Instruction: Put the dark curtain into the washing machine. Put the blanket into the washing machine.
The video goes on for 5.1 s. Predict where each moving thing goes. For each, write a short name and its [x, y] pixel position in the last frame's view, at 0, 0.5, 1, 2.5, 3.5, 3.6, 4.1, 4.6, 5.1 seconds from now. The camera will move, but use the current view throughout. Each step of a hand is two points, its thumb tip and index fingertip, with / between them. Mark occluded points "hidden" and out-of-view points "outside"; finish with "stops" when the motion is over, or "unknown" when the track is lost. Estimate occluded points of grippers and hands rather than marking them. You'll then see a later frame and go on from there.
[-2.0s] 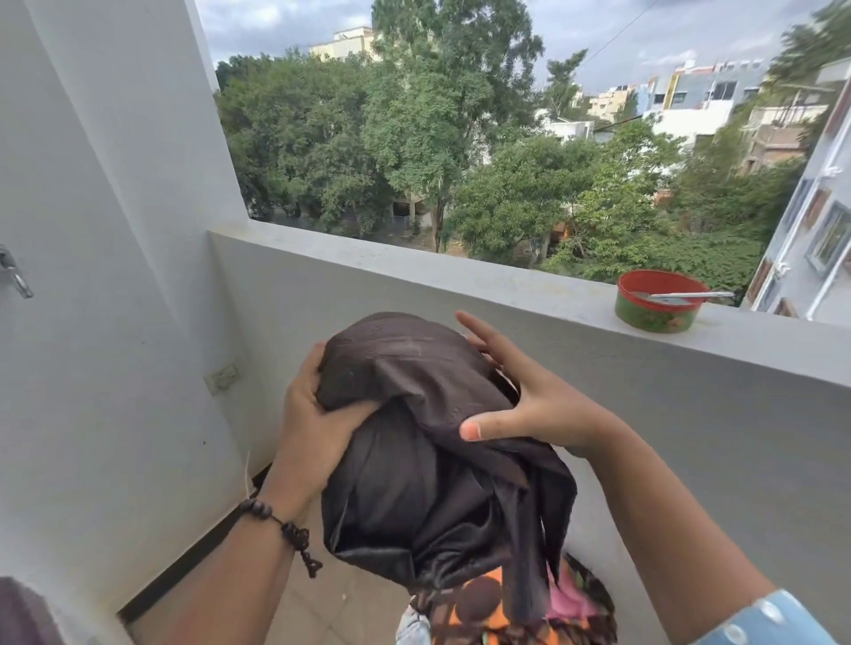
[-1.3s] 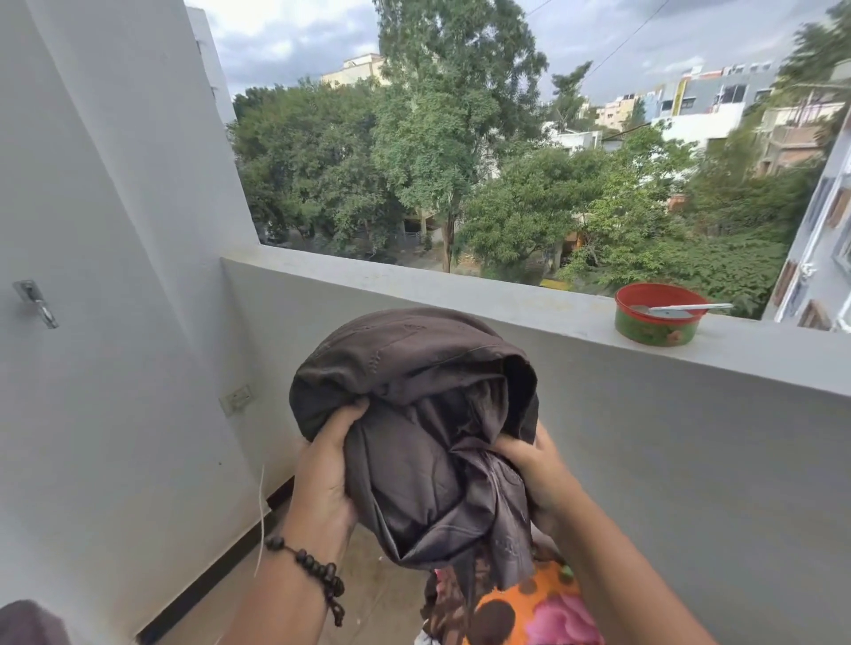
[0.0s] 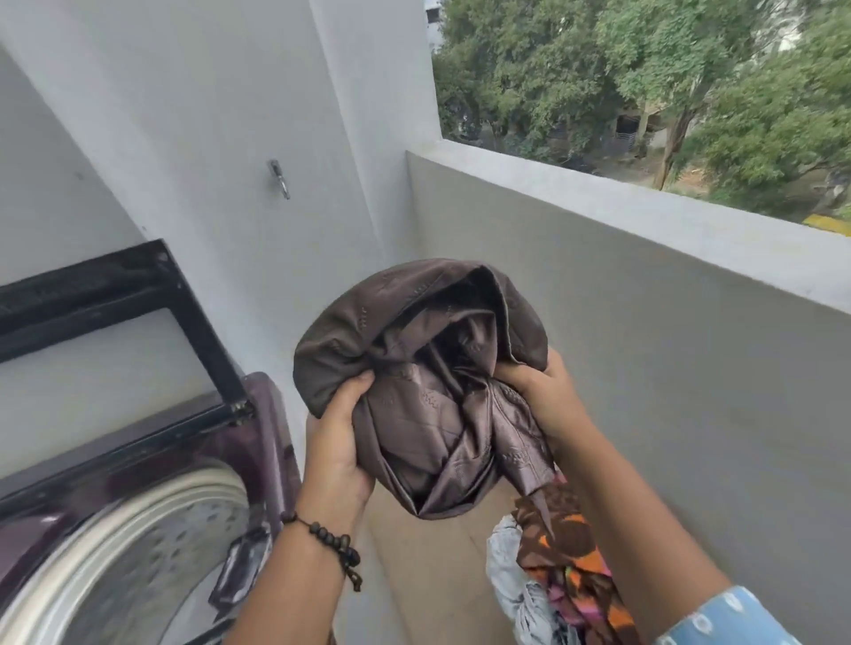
dark brown curtain: [423, 383] [198, 493] [91, 533] outside outside outside hidden hidden hidden
left hand: [375, 374]/[369, 365] [102, 529]/[102, 513] outside outside/[133, 584] [192, 526]/[182, 487] [215, 518]/[206, 465] [407, 497]/[396, 434] [576, 562]/[567, 494] [593, 571]/[587, 514]
right hand: [482, 371]/[476, 338] [238, 466]/[232, 439] [109, 512]/[112, 480] outside/[161, 594] [199, 533]/[239, 464] [226, 522]/[263, 456] [430, 491]/[466, 444] [595, 547]/[625, 512] [603, 573]/[627, 548]

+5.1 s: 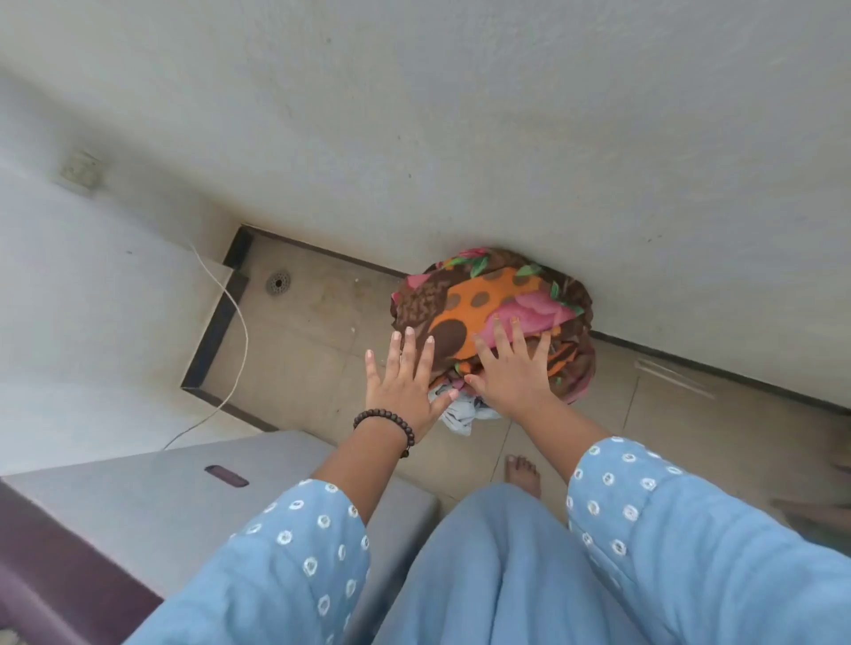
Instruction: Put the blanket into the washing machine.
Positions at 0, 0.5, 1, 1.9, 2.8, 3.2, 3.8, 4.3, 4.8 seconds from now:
brown, pink and orange floral blanket: [492, 317] [492, 317] [494, 317] [454, 345] [419, 315] [391, 288] [350, 220] [400, 323] [406, 263]
left hand: [453, 386]/[426, 335] [433, 407]/[403, 364] [428, 403]/[397, 357] [416, 370]/[365, 325] [79, 45]/[228, 65] [132, 326]/[14, 206] outside/[3, 264] [43, 319]/[82, 71] outside
right hand: [465, 371]/[477, 329] [477, 370]/[467, 340] [461, 374]/[452, 363] [367, 289]/[365, 286] [357, 318]/[342, 264] [287, 31]/[227, 31] unknown

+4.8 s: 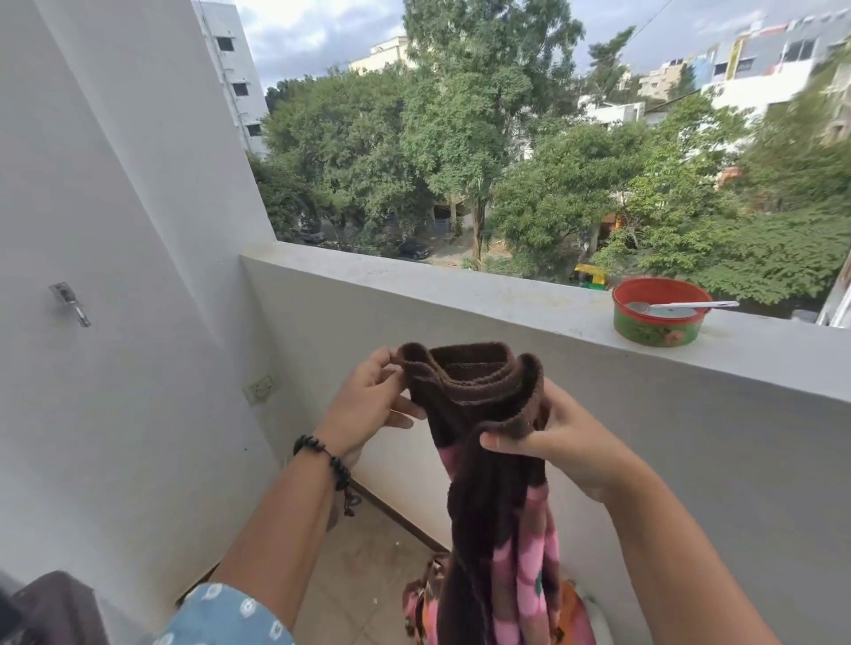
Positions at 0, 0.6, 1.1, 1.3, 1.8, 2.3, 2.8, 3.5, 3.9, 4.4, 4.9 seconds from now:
brown, pink and orange floral blanket: [492, 505] [482, 511] [469, 504] [489, 492] [522, 492] [519, 493] [492, 433] [446, 398] [451, 412] [451, 422] [433, 430]
left hand: [417, 365]/[422, 363] [442, 352]/[449, 365] [483, 417]/[466, 371] [472, 435]/[479, 408] [460, 383]/[472, 373] [521, 412]/[489, 373] [429, 402]/[436, 411] [471, 312]/[440, 297] [450, 398]/[453, 379] [384, 344]/[396, 346] [460, 311]/[442, 295]
right hand: [481, 446]/[476, 386] [461, 449]/[470, 366] [490, 383]/[477, 360] [529, 364]/[522, 346] [602, 348]/[586, 332] [516, 375]/[502, 364] [538, 294]/[525, 284] [435, 337]/[436, 311] [468, 286]/[463, 281] [537, 263]/[540, 252] [434, 354]/[439, 332]

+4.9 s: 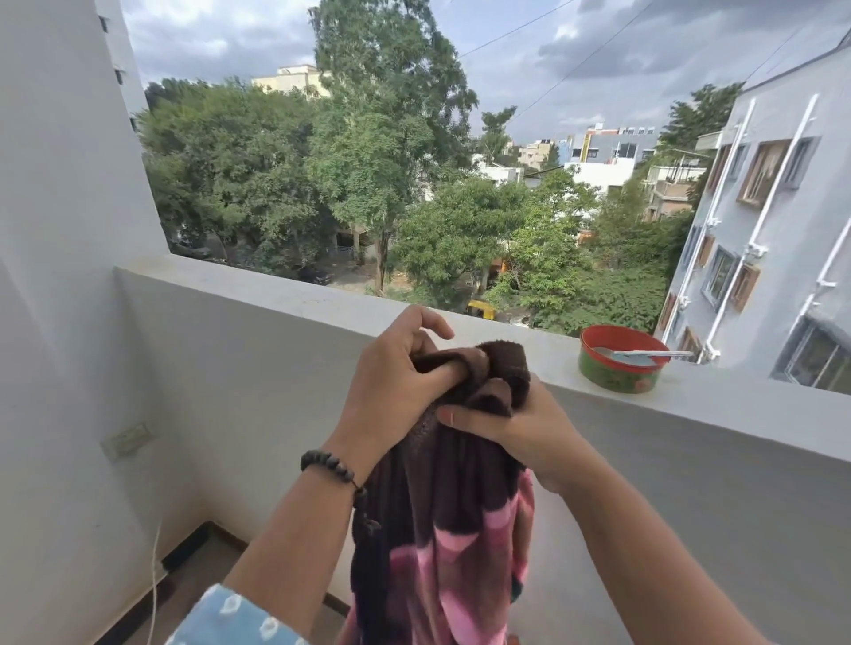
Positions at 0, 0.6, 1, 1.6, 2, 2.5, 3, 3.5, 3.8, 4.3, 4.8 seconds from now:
brown, pink and orange floral blanket: [445, 512] [496, 487] [453, 516] [481, 499] [441, 515] [426, 528] [492, 492] [464, 489] [448, 507] [424, 494] [445, 475]
left hand: [467, 359]/[450, 340] [406, 459]/[412, 472] [443, 347]/[447, 349] [424, 475]/[415, 454] [370, 404]/[380, 401] [448, 388]/[439, 379] [389, 446]/[369, 453] [403, 397]/[409, 383] [478, 425]/[442, 349] [417, 366]/[413, 344] [379, 339]/[307, 277]
right hand: [441, 412]/[449, 385] [525, 350]/[541, 332] [483, 395]/[489, 352] [509, 362]/[521, 350] [513, 363]/[521, 349] [414, 450]/[412, 399] [505, 368]/[510, 332] [476, 394]/[479, 371] [419, 405]/[418, 391] [407, 465]/[448, 333] [416, 446]/[424, 431]

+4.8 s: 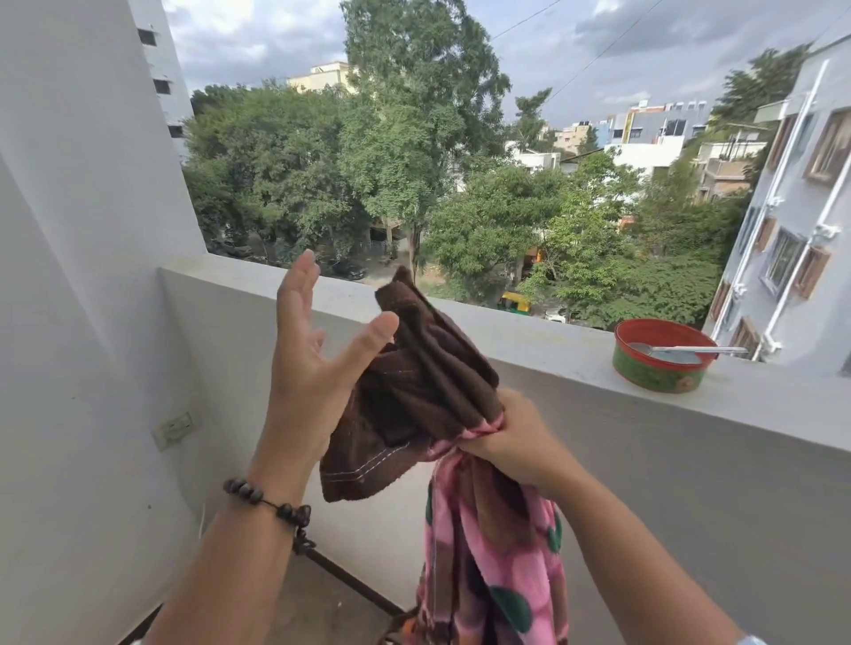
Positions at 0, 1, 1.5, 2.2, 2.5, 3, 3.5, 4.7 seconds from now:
brown, pink and orange floral blanket: [472, 465] [430, 443] [427, 420] [429, 403] [466, 448] [449, 421] [431, 379] [378, 350]
left hand: [396, 315]/[321, 253] [374, 351]/[374, 344] [373, 341]/[370, 329] [403, 396]/[374, 359] [463, 464]/[403, 306] [431, 374]/[388, 284] [396, 370]/[352, 306] [326, 302]/[294, 263]
right hand: [440, 434]/[449, 418] [455, 464]/[454, 411] [455, 404]/[456, 365] [447, 407]/[457, 356] [457, 411]/[446, 374] [482, 450]/[470, 339] [460, 408]/[469, 337] [432, 415]/[426, 342]

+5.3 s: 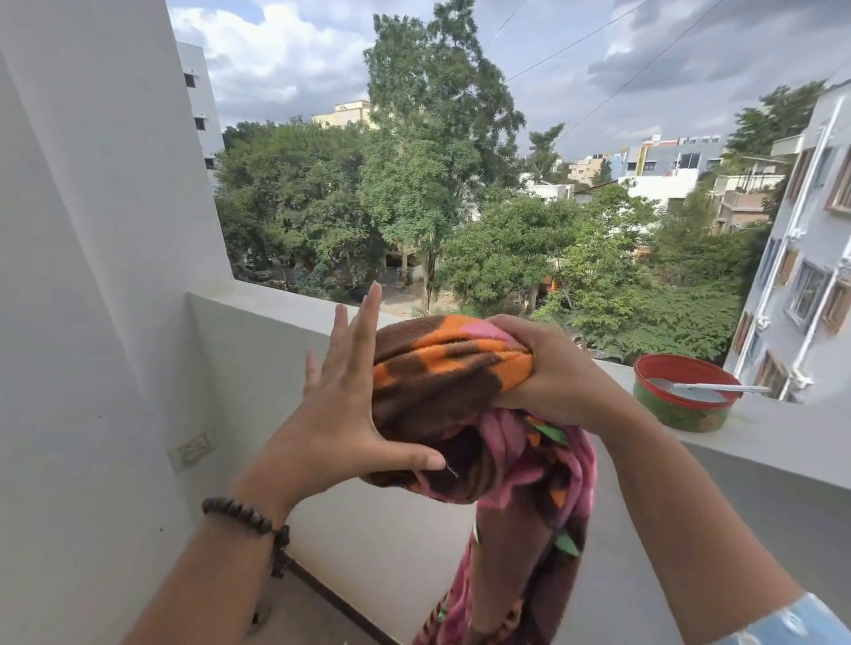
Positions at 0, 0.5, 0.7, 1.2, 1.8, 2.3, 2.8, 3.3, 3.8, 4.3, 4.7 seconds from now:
brown, pink and orange floral blanket: [459, 426] [431, 421] [416, 377] [447, 388] [435, 430] [416, 354] [457, 465] [437, 414] [445, 398] [463, 473] [473, 416]
left hand: [451, 468]/[380, 284] [426, 384]/[401, 309] [371, 332]/[338, 278] [422, 419]/[352, 295] [432, 372]/[369, 283] [357, 327]/[322, 307] [451, 479]/[408, 280] [396, 363]/[359, 286] [397, 399]/[346, 305] [461, 426]/[438, 300] [407, 351]/[368, 300]
right hand: [476, 397]/[465, 345] [460, 421]/[449, 294] [475, 438]/[469, 329] [480, 376]/[491, 319] [462, 426]/[454, 296] [480, 380]/[475, 339] [451, 413]/[435, 350] [499, 428]/[496, 296] [510, 375]/[513, 323] [463, 386]/[444, 340] [538, 438]/[542, 329]

